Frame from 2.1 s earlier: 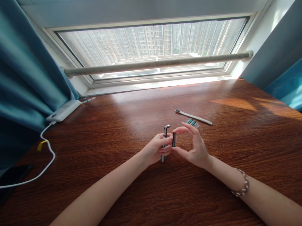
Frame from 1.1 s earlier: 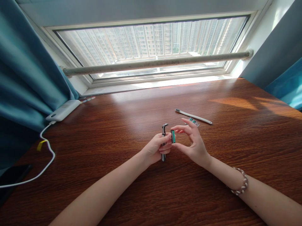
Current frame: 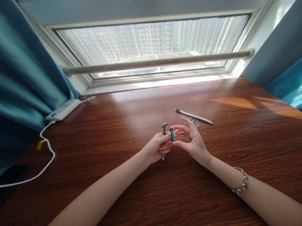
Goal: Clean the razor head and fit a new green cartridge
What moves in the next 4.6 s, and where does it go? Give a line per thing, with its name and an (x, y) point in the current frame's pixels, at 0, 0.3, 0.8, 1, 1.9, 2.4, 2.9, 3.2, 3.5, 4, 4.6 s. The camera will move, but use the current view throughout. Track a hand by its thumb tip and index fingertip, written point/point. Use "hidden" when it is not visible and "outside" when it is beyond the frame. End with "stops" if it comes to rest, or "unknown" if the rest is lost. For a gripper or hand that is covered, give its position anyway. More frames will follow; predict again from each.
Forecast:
green and black razor cartridge: (173, 135) (173, 135) (173, 135) (173, 135) (174, 135) (174, 135) (174, 135) (174, 136) (174, 136) (175, 134) (178, 129)
left hand: (172, 134)/(173, 139) (172, 134)/(173, 138) (172, 134)/(172, 139) (172, 134)/(172, 140) (173, 134)/(174, 138) (173, 135)/(173, 140) (174, 134)/(173, 138) (174, 134)/(178, 138) (173, 134)/(178, 138) (173, 133)/(175, 139) (165, 126)/(175, 139)
right hand: (174, 143)/(181, 119) (174, 143)/(181, 119) (174, 143)/(181, 119) (173, 143)/(181, 119) (175, 144)/(181, 121) (175, 143)/(180, 122) (176, 143)/(182, 121) (176, 144)/(181, 121) (177, 144)/(183, 121) (177, 143)/(186, 120) (181, 136)/(187, 116)

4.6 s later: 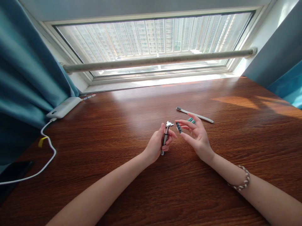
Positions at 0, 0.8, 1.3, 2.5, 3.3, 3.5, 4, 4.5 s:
silver and black razor handle: (166, 137) (172, 139) stops
left hand: (165, 125)/(176, 138) (173, 131)/(177, 144) (174, 132)/(175, 145) (173, 136)/(178, 148) (168, 131)/(171, 148) (170, 131)/(171, 147) (173, 134)/(172, 148) (175, 136)/(173, 148)
right hand: (182, 134)/(188, 115) (185, 134)/(188, 112) (186, 133)/(188, 111) (184, 139)/(183, 113) (187, 131)/(184, 114) (187, 130)/(185, 113) (186, 131)/(184, 114) (185, 132)/(184, 114)

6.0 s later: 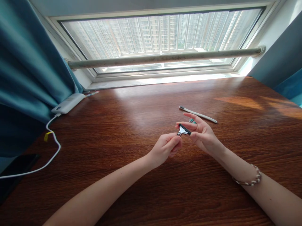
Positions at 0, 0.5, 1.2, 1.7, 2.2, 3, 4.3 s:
silver and black razor handle: (176, 140) (173, 141) (174, 145) (176, 149) (176, 149) (175, 146) (173, 136)
left hand: (181, 137)/(178, 148) (181, 135)/(181, 141) (177, 132)/(178, 144) (179, 136)/(179, 150) (180, 137)/(179, 151) (178, 134)/(179, 146) (180, 136)/(180, 142)
right hand: (191, 134)/(187, 114) (188, 130)/(194, 112) (186, 134)/(186, 123) (186, 138)/(184, 131) (186, 138)/(185, 132) (182, 138)/(184, 122) (181, 134)/(177, 137)

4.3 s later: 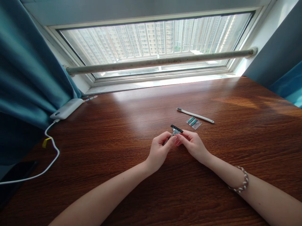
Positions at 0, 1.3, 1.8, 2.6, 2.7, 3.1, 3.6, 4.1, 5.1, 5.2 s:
silver and black razor handle: (169, 138) (170, 144) (170, 141) (173, 144) (174, 144) (174, 145) (175, 144) (172, 144) (173, 140) (173, 140)
green and black razor cartridge: (177, 129) (174, 128) (177, 126) (180, 129) (182, 130) (182, 131) (183, 131) (182, 131) stops
left hand: (176, 138)/(176, 144) (170, 130)/(176, 141) (173, 133)/(174, 143) (174, 135)/(176, 146) stops
right hand: (177, 135)/(173, 139) (177, 137)/(176, 131) (179, 137)/(178, 124) (188, 133)/(181, 117) (187, 136)/(180, 118) stops

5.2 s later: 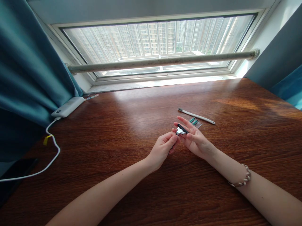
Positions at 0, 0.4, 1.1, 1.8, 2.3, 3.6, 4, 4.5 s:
silver and black razor handle: (175, 140) (175, 141) (175, 142) (174, 142) (173, 143) (173, 151) stops
right hand: (186, 135)/(181, 117) (187, 137)/(180, 120) (187, 142)/(180, 126) (185, 140)/(179, 124) (186, 139)/(180, 127) (180, 136)/(182, 125) (180, 136)/(180, 129) (180, 137)/(180, 131)

